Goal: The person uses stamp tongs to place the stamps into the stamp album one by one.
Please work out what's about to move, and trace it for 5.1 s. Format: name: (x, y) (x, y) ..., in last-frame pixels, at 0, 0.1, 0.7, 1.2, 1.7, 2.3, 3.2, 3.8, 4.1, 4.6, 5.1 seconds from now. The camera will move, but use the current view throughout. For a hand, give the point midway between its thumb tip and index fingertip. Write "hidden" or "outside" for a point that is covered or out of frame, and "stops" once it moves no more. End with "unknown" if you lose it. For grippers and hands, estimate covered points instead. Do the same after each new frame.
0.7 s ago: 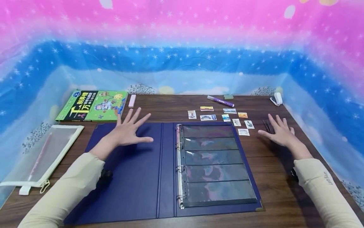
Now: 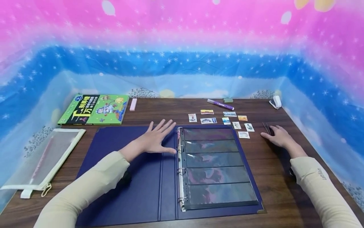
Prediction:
metal stamp tongs: (267, 129) (267, 129) (266, 128) (268, 121) (243, 118) (208, 106) (201, 113) (200, 115) (200, 115) (199, 116) (197, 117)
right hand: (259, 128) (258, 128) (261, 130) (264, 125) (238, 118) (205, 108) (197, 114) (197, 116) stops

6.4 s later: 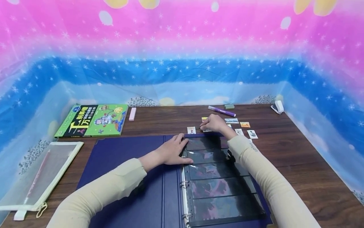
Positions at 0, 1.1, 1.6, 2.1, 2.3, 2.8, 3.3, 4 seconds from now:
metal stamp tongs: (200, 127) (202, 118) (204, 114) (205, 110) (206, 110) (206, 120) (206, 129) (202, 132)
white upright stamp with dark figure: (192, 130) (194, 123) (195, 119) (196, 115) (196, 115) (198, 126) (198, 136) (196, 141)
left hand: (187, 148) (190, 145) (194, 143) (194, 141) (192, 140) stops
right hand: (196, 127) (200, 118) (202, 114) (203, 111) (203, 111) (204, 120) (203, 128) (199, 132)

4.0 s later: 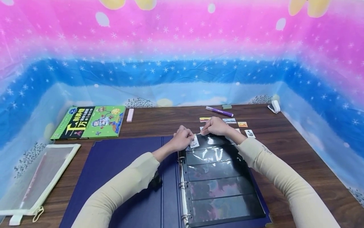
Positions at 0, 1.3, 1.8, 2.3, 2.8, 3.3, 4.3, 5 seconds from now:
metal stamp tongs: (200, 132) (202, 137) (202, 136) (215, 124) (220, 125) (219, 127) (214, 130) (221, 124)
wide white and blue stamp: (202, 129) (202, 129) (202, 129) (202, 129) (202, 129) (211, 128) (204, 130) (210, 128)
right hand: (197, 132) (200, 135) (200, 134) (211, 124) (216, 125) (216, 126) (212, 128) (217, 123)

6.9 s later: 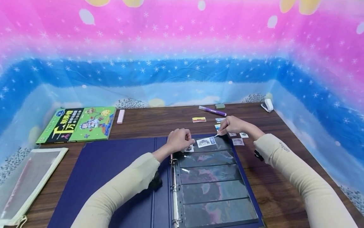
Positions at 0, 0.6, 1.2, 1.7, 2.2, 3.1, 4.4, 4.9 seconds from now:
metal stamp tongs: (217, 134) (217, 138) (217, 139) (218, 129) (232, 124) (227, 122) (225, 128) (223, 127)
left hand: (188, 140) (188, 140) (188, 141) (187, 141) (187, 142) (188, 142) (205, 140) (205, 140)
right hand: (213, 133) (214, 136) (212, 136) (215, 128) (225, 124) (221, 124) (221, 127) (220, 127)

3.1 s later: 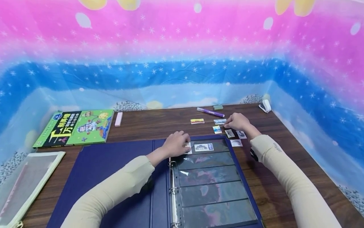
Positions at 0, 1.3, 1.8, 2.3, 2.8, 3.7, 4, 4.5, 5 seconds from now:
metal stamp tongs: (225, 124) (223, 129) (221, 129) (223, 133) (225, 137) (224, 138) (224, 138) (229, 128) (237, 126)
small blue, yellow and white stamp: (217, 129) (215, 133) (214, 132) (216, 138) (218, 142) (219, 145) stops
left hand: (186, 144) (203, 142) (203, 142) (203, 141) (202, 141) (202, 142) (202, 141) (202, 146) (189, 156)
right hand: (219, 125) (219, 129) (218, 129) (219, 133) (221, 135) (220, 137) (219, 136) (225, 128) (233, 126)

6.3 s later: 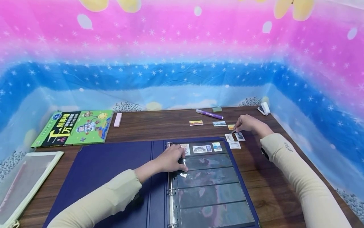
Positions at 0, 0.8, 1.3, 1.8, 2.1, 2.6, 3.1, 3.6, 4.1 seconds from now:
metal stamp tongs: (234, 130) (234, 129) (218, 123) (200, 139) (196, 146) (193, 153) (192, 154) (193, 153) (204, 124)
small pale cream stamp: (229, 137) (229, 136) (211, 130) (193, 145) (190, 153) (187, 160) (186, 163) stops
left hand: (182, 162) (183, 160) (183, 159) (181, 156) stops
right hand: (229, 130) (230, 127) (215, 122) (197, 138) (194, 144) (191, 150) (190, 152) (191, 150) (201, 125)

